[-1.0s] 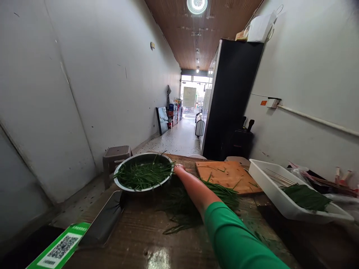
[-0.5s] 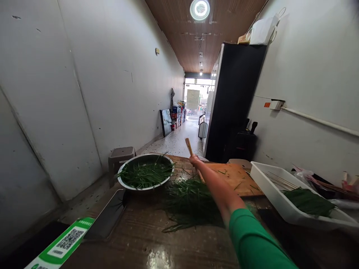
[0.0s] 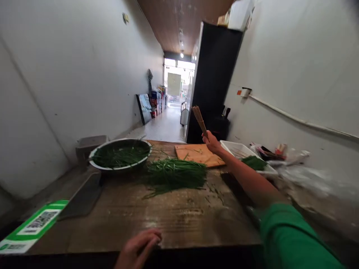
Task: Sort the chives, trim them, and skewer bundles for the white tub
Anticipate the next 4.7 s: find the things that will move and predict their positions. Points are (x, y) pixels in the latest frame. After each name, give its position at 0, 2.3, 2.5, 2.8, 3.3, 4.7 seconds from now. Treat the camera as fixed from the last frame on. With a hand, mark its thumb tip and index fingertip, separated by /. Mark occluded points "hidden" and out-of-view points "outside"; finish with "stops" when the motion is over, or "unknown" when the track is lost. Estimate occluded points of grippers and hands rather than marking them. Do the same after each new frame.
bundle of bamboo skewers: (202, 126) (240, 194) stops
single bamboo skewer: hidden (251, 194) (249, 197) (247, 202) (226, 194) (239, 230)
large pile of green chives: (176, 174) (176, 174) (176, 174) (176, 172) (176, 184) (176, 185)
right hand: (204, 138)/(201, 136) (254, 206)/(257, 211) unknown

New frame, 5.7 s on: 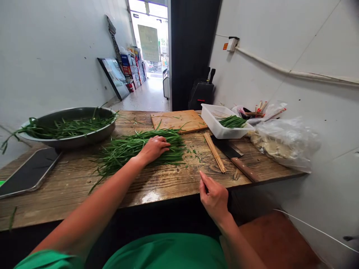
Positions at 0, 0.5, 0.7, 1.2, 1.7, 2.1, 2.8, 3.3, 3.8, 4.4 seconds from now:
single bamboo skewer: (199, 170) (198, 171) (195, 173) (190, 176) (189, 173) (185, 173) (182, 172) (182, 172) (184, 170) (187, 180)
small bunch of chive stalks: hidden hidden hidden hidden hidden (165, 158) (164, 158) (164, 158) (168, 163) (170, 175)
left hand: (169, 150)/(171, 147) (177, 161)/(176, 161) (176, 160)/(175, 159) (176, 161)/(174, 161) (174, 157)/(175, 158) (175, 156)/(176, 158) (174, 156)/(176, 158) (174, 156)/(176, 158) (178, 163)/(180, 164) (177, 165)/(177, 165)
right hand: (203, 182)/(200, 172) (203, 182)/(199, 173) (203, 188)/(197, 179) (198, 192)/(192, 181) (196, 192)/(192, 179) (192, 189)/(187, 178) (189, 186)/(184, 176) (189, 186)/(184, 176) (187, 180)/(184, 171) (194, 193)/(189, 184)

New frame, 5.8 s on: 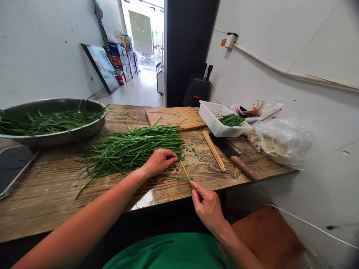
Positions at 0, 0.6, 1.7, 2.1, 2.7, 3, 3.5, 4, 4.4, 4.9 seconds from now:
left hand: (177, 159)/(178, 160) (177, 159)/(178, 161) (175, 161)/(174, 164) (172, 159)/(172, 161) (173, 159)/(175, 161) (174, 160)/(175, 162) (175, 160)/(177, 160) (176, 160)/(176, 161) (173, 157)/(170, 163) (175, 158)/(179, 154)

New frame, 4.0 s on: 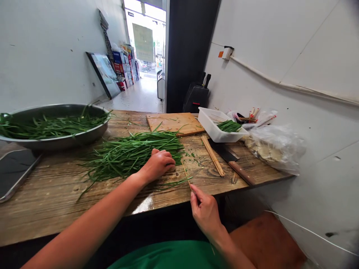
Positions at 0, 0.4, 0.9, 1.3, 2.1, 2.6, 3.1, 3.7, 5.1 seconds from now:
left hand: (176, 165)/(176, 166) (173, 162)/(170, 167) (175, 163)/(179, 158) (176, 162)/(178, 163) (176, 160)/(177, 162) (177, 162)/(177, 164) (177, 162)/(178, 163) (176, 163)/(175, 164) (176, 166)/(175, 166)

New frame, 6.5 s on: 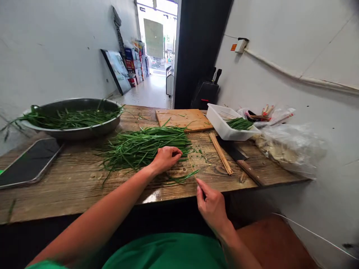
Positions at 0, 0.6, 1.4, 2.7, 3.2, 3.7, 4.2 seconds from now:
left hand: (181, 155)/(181, 156) (182, 155)/(183, 156) (181, 156)/(183, 158) (186, 163)/(190, 162) (182, 162)/(181, 161) (179, 158)/(179, 161) (181, 156)/(184, 155)

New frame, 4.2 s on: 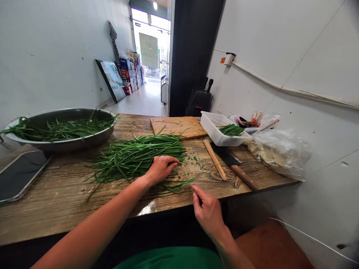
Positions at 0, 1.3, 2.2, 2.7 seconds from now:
left hand: (176, 164)/(179, 163) (177, 156)/(178, 156) (175, 154)/(176, 152) (178, 157)/(178, 158)

